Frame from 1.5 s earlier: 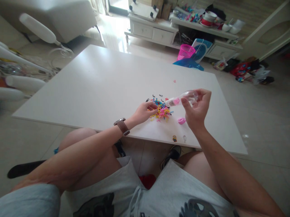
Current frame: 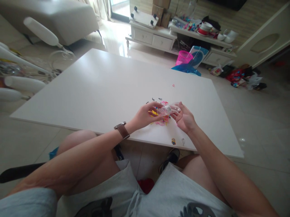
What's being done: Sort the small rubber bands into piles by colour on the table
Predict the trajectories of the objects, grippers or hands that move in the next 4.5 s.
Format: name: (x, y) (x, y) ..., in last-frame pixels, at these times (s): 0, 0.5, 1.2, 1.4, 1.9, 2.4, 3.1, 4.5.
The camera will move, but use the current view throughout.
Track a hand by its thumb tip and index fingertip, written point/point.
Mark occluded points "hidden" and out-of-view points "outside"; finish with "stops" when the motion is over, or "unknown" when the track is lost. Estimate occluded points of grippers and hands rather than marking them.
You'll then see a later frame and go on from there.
clear plastic bottle: (169, 110) (160, 111) (154, 110) (155, 112) (155, 113) (156, 117) (156, 118) (161, 115)
pink bottle cap: (181, 124) (181, 124) (181, 124) (180, 124) (177, 125) (168, 117) (164, 118) hidden
left hand: (164, 118)/(163, 109) (160, 116)/(164, 108) (160, 112)/(160, 107) (161, 117)/(161, 107) (160, 118)/(159, 111) (161, 121)/(160, 115) (161, 122)/(161, 117) (163, 116)/(165, 106)
right hand: (180, 101)/(177, 106) (175, 105)/(175, 105) (181, 109)/(182, 108) (180, 122)/(178, 119) (178, 124)/(175, 125) (172, 117)/(170, 115) (165, 122)/(162, 117) (159, 124)/(160, 115)

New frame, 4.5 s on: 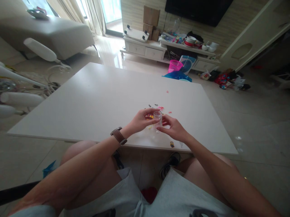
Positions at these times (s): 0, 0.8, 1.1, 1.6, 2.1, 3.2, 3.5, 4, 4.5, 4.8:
clear plastic bottle: (158, 119) (193, 111) stops
pile of colourful rubber bands: (155, 117) (155, 117) (155, 117) (155, 117) (153, 117) (147, 117) (147, 117) (141, 115) stops
small pink rubber band: (168, 92) (168, 92) (167, 92) (163, 96) hidden hidden hidden hidden hidden hidden
left hand: (160, 120)/(161, 111) (144, 120)/(148, 114) (141, 118)/(145, 114) (140, 116)/(142, 113) (140, 115)/(142, 113) (135, 114)/(137, 111) (136, 116)/(138, 110) (138, 111)/(139, 107) (135, 120)/(140, 107) (134, 120)/(142, 109)
right hand: (157, 128)/(157, 120) (192, 101)/(200, 94) (169, 95)/(167, 93) (165, 96)/(163, 96) (160, 119)/(161, 107) (154, 114)/(154, 106) (159, 131)/(153, 115) (147, 110)/(144, 108) (165, 131)/(161, 118) (158, 125)/(157, 124)

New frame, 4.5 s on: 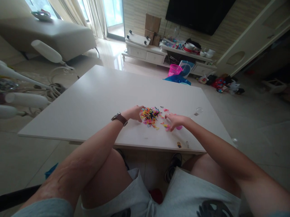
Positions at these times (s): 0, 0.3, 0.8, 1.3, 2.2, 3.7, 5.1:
left hand: (141, 122)/(145, 109) (140, 121)/(148, 111) (138, 118)/(146, 110) (140, 117)/(147, 110) (142, 115)/(147, 110) (141, 113)/(146, 109) (140, 114)/(142, 109)
right hand: (170, 132)/(165, 120) (163, 126)/(163, 126) (170, 118)/(169, 111) (166, 110)/(166, 108) (159, 106)/(156, 108) (154, 126)/(147, 109) (158, 129)/(159, 112)

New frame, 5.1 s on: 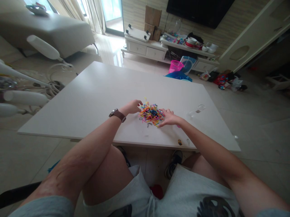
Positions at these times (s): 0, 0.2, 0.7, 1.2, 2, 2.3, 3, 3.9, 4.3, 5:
pile of colourful rubber bands: (151, 115) (149, 114) (141, 112) (133, 108) (124, 107) (134, 109) (127, 109) (130, 109) (130, 109) (128, 107)
left hand: (140, 112)/(143, 106) (140, 111)/(142, 106) (128, 101)/(130, 97) (117, 102)/(118, 99) (117, 101)/(119, 99) (119, 100)/(121, 99) (118, 99)/(120, 98) (120, 98)/(122, 97) stops
right hand: (159, 127)/(159, 109) (154, 125)/(153, 110) (140, 110)/(139, 105) (126, 99)/(125, 96) (124, 98)/(124, 96) (165, 110)/(168, 107) (132, 102)/(134, 97) (154, 105)/(154, 101) (132, 117)/(140, 110) (125, 113)/(133, 106)

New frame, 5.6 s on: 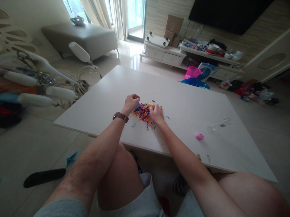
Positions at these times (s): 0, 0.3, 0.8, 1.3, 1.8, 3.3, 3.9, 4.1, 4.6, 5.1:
left hand: (138, 100)/(140, 99) (138, 100)/(140, 99) (135, 100)/(136, 99) (135, 100)/(137, 99) (136, 100)/(138, 99) (135, 99)/(137, 99) (142, 102)/(143, 98) (140, 100)/(142, 98) (142, 101)/(144, 98) (151, 115)/(154, 112)
right hand: (151, 107)/(153, 105) (155, 100)/(153, 99) (167, 102)/(165, 101) (145, 111)/(146, 106) (147, 117)/(148, 112) (133, 125)/(134, 128) (156, 112)/(155, 114) (161, 116)/(160, 117) (160, 121)/(158, 120) (160, 122)/(158, 121)

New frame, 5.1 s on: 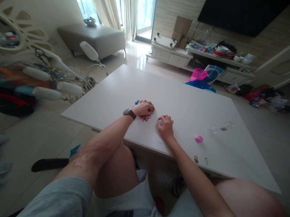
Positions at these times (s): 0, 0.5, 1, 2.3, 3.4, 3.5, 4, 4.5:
pile of colourful rubber bands: (144, 113) (143, 111) (138, 107) (138, 107) (133, 105) (132, 105) (135, 105) (137, 107)
left hand: (152, 114)/(154, 111) (148, 112)/(151, 106) (155, 111)/(157, 107) (155, 115)/(158, 110) unknown

